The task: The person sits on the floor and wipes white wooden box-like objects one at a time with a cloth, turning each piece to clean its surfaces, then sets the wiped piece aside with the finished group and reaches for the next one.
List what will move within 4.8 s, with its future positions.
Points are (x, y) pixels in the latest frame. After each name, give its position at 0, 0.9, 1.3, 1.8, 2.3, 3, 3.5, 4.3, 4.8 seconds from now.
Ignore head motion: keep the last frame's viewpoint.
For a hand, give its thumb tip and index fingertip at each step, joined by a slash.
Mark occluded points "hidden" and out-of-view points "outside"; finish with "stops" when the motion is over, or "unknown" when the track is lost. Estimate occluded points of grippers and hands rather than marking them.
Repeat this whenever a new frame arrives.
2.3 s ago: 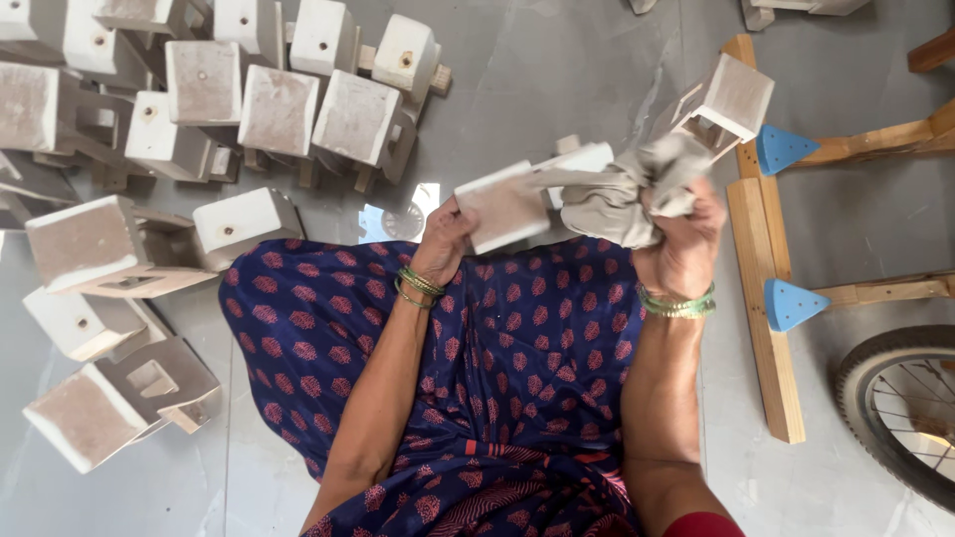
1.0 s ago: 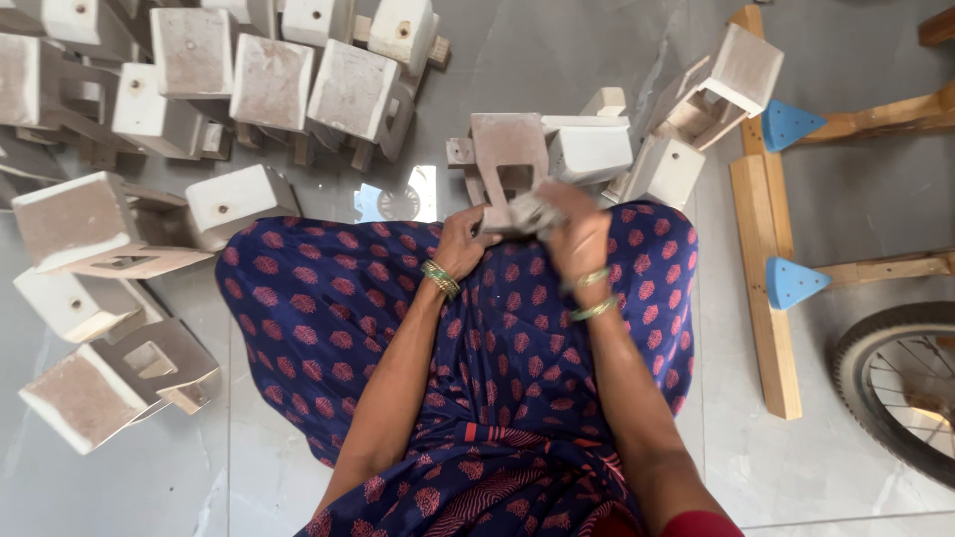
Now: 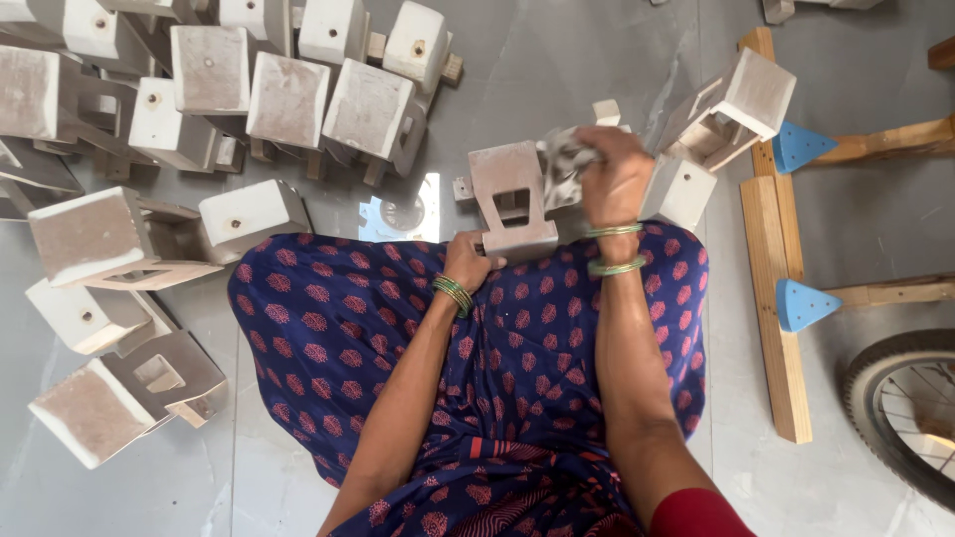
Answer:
grey wiping cloth: (567, 164) (506, 153) (510, 158) (505, 153) (555, 141) (608, 135) (590, 123) (614, 155) (575, 180)
right hand: (604, 159)/(581, 128) (514, 171)/(506, 149) (524, 173)/(518, 154) (521, 169)/(503, 152) (556, 162)/(542, 142) (590, 163)/(602, 147) (607, 128)/(608, 102) (607, 169)/(622, 153) (600, 178)/(589, 154)

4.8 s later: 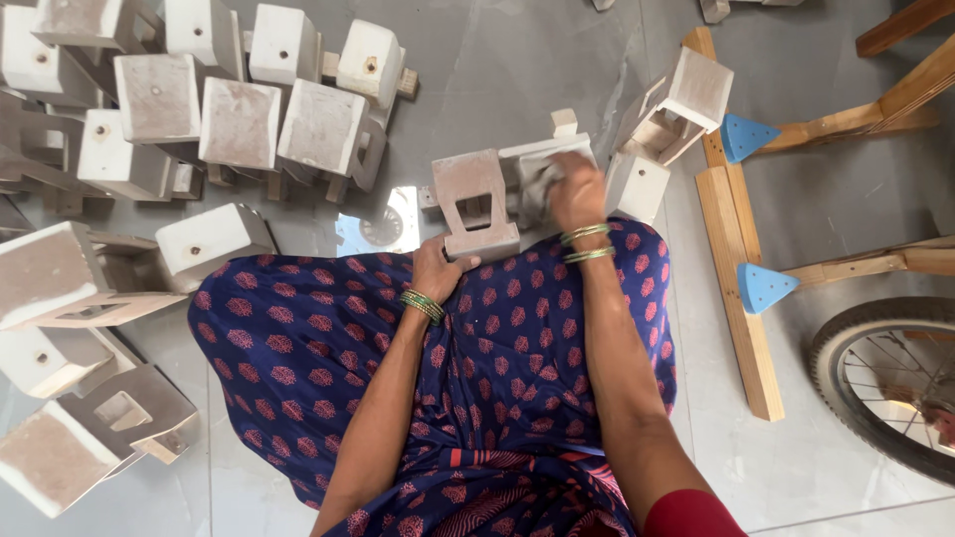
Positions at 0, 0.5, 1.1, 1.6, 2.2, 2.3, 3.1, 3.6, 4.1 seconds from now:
white wooden toy vehicle body: (507, 189) (509, 186) (510, 187) (513, 189) (512, 187) (511, 185) (468, 171) (469, 155) (470, 156)
grey wiping cloth: (540, 183) (524, 195) (484, 210) (484, 159) (490, 198) (489, 199) (568, 128) (519, 140) (477, 150)
left hand: (477, 261)/(464, 237) (479, 256)/(465, 235) (481, 258)/(468, 234) (483, 262)/(471, 240) (481, 261)/(470, 253) (483, 259)/(473, 245) (417, 148)/(411, 161) (413, 130)/(380, 118) (414, 132)/(381, 119)
right hand: (563, 180)/(551, 157) (538, 196)/(520, 179) (508, 221)/(499, 213) (476, 170)/(473, 153) (477, 259)/(452, 237) (499, 250)/(465, 239) (604, 129)/(596, 100) (490, 173)/(466, 132) (488, 180)/(485, 182)

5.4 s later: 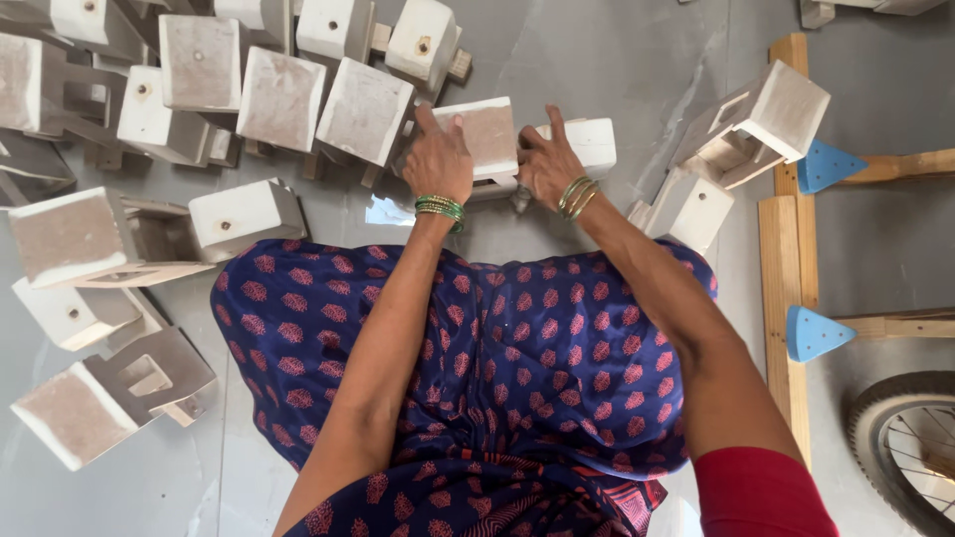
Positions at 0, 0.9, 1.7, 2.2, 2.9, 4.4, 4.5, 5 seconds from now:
left hand: (458, 120)/(426, 107) (456, 118)/(425, 106) (459, 117)/(429, 108) (459, 116)/(429, 108) (461, 117)/(432, 107) (466, 120)/(436, 105) (470, 120)/(435, 95) (525, 130)/(497, 92)
right hand: (523, 175)/(521, 172) (515, 162)/(506, 153) (522, 182)/(512, 159) (522, 180)/(513, 157) (520, 163)/(517, 121) (524, 168)/(514, 142) (525, 166)/(517, 142) (530, 190)/(531, 168)

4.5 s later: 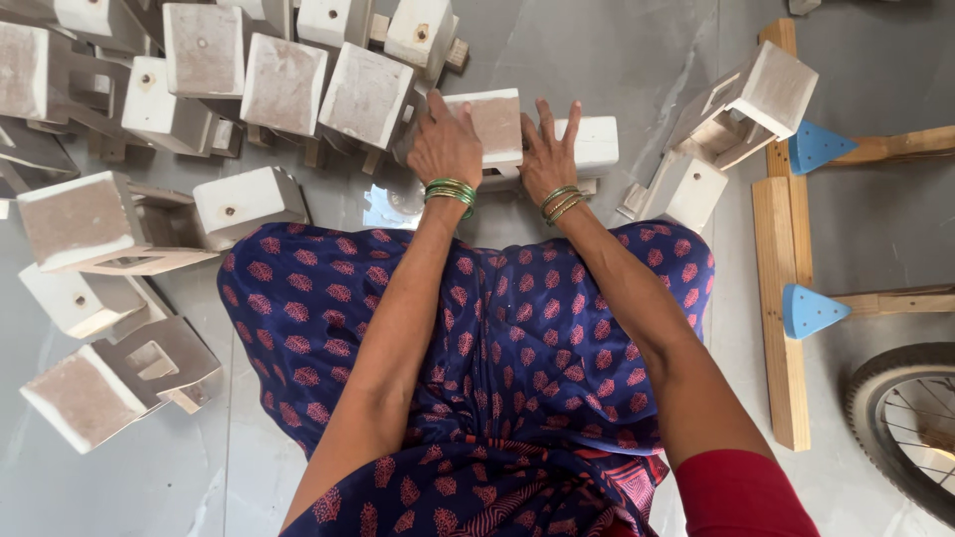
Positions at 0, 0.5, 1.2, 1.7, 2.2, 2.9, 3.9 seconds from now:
grey wiping cloth: hidden hidden (556, 231) (553, 123) (549, 135) (595, 145) (588, 131)
left hand: (467, 109)/(433, 86) (522, 119)/(493, 81) (522, 122)/(493, 84) (518, 122)/(487, 85) (516, 121)/(486, 84) (514, 125)/(485, 88) (511, 131)/(487, 94)
right hand: (522, 157)/(513, 133) (527, 180)/(528, 158) (548, 244)/(558, 236) (547, 139)/(556, 103) (558, 146)/(559, 112) (610, 132)/(611, 138) (605, 124)/(609, 137)

